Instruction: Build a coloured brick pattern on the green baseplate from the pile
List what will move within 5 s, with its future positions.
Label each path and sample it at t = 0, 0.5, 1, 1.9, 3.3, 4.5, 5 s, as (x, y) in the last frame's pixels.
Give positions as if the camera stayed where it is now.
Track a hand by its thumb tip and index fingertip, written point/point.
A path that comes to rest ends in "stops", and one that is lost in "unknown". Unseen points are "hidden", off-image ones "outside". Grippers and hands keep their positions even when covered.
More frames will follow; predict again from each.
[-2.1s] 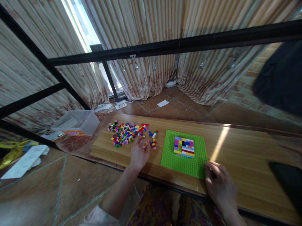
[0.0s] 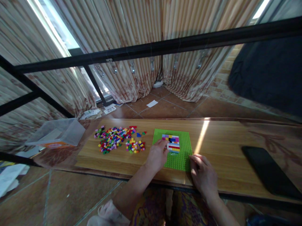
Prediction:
small green brick: hidden hidden hidden hidden hidden (147, 171) (151, 189)
left hand: (166, 150)/(171, 144) (164, 150)/(168, 141) (164, 155)/(170, 144) (144, 154)/(148, 147) (132, 149)/(133, 142) (145, 172)/(147, 167) unknown
right hand: (192, 161)/(189, 158) (192, 161)/(189, 158) (192, 161)/(189, 158) (192, 161)/(191, 158) (193, 163)/(193, 159) (158, 179)/(156, 166) unknown

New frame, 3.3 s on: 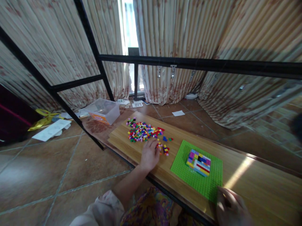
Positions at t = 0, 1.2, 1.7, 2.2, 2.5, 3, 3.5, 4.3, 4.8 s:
orange brick: hidden (173, 178) hidden hidden hidden (174, 186) (153, 164) (186, 159) (193, 157)
small green brick: hidden (178, 176) (182, 194) (188, 221) (183, 206) (179, 182) (166, 158) hidden hidden
left hand: (158, 148)/(161, 142) (177, 175)/(177, 172) unknown
right hand: (219, 194)/(219, 190) (185, 189)/(185, 176) unknown

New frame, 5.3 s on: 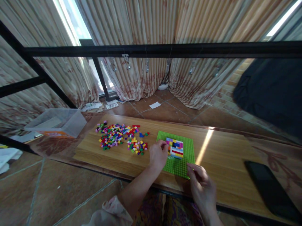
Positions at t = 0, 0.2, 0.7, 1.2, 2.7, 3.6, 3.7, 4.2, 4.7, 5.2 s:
small yellow brick: hidden hidden hidden hidden hidden hidden hidden (156, 165) (163, 172) (159, 150)
small orange-red brick: hidden hidden hidden hidden hidden hidden hidden (159, 165) (165, 173) (180, 168)
left hand: (166, 145)/(168, 146) (165, 145)/(168, 144) (165, 149)/(168, 142) (162, 157)/(169, 147) (138, 157)/(140, 150) (137, 155)/(141, 150) (137, 154)/(140, 150) (155, 167)/(160, 163) (162, 174)/(169, 173) (160, 153)/(162, 150)
right hand: (189, 168)/(187, 167) (189, 168)/(187, 167) (193, 165)/(191, 164) (193, 165)/(191, 164) (190, 160)/(192, 156) (188, 161)/(189, 158) (188, 161)/(190, 158) (163, 169)/(161, 163) (165, 173)/(165, 171) (183, 168)/(183, 166)

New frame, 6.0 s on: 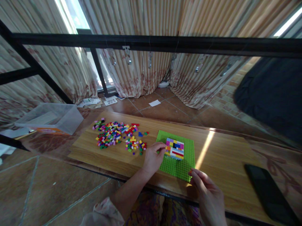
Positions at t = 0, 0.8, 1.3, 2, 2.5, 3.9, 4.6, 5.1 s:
small orange-red brick: (191, 173) (190, 173) (190, 173) (189, 173) (188, 173) hidden hidden (148, 150)
left hand: (164, 149)/(169, 148) (166, 146)/(168, 145) (168, 145)/(168, 144) (167, 146)/(168, 145) (168, 146)/(168, 146) (130, 158)/(133, 154) stops
right hand: (192, 173)/(191, 171) (190, 173)/(189, 171) (190, 173)/(189, 171) (190, 174)/(189, 171) (187, 174)/(186, 172) (142, 152)/(138, 149) (142, 151)/(139, 153) (169, 153)/(166, 152)

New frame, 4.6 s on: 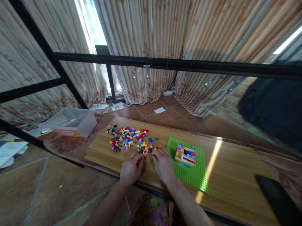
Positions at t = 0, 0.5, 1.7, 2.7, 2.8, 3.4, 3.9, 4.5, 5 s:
small orange-red brick: hidden (159, 155) (159, 155) (159, 155) (159, 155) (170, 154) (179, 152) stops
left hand: (141, 161)/(144, 158) (141, 160)/(144, 157) (141, 160)/(144, 158) (141, 160)/(144, 157) (146, 160)/(150, 155) (160, 156)/(163, 159) (178, 154)/(181, 155) (175, 154)/(178, 153) (178, 151)/(179, 150)
right hand: (154, 156)/(150, 157) (181, 159)/(177, 158) (184, 156)/(187, 151) (188, 154)/(194, 149) (193, 155)/(197, 150) (208, 166)/(210, 162) (207, 167)/(205, 164) (206, 167)/(203, 165) (205, 167)/(203, 165)

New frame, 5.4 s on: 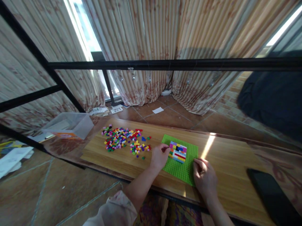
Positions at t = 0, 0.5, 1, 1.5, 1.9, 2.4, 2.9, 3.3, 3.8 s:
small orange-red brick: (170, 149) (167, 155) (164, 155) stops
long yellow brick: hidden hidden hidden hidden (144, 157) (134, 156) stops
left hand: (169, 149)/(171, 149) (165, 154)/(168, 155) (136, 145)/(140, 145) (141, 142)/(144, 142) (145, 159)/(146, 157) (130, 159)/(135, 156) (128, 152)/(130, 150) (132, 152)/(134, 148) (130, 148)/(133, 148)
right hand: (195, 164)/(193, 162) (188, 167)/(188, 162) stops

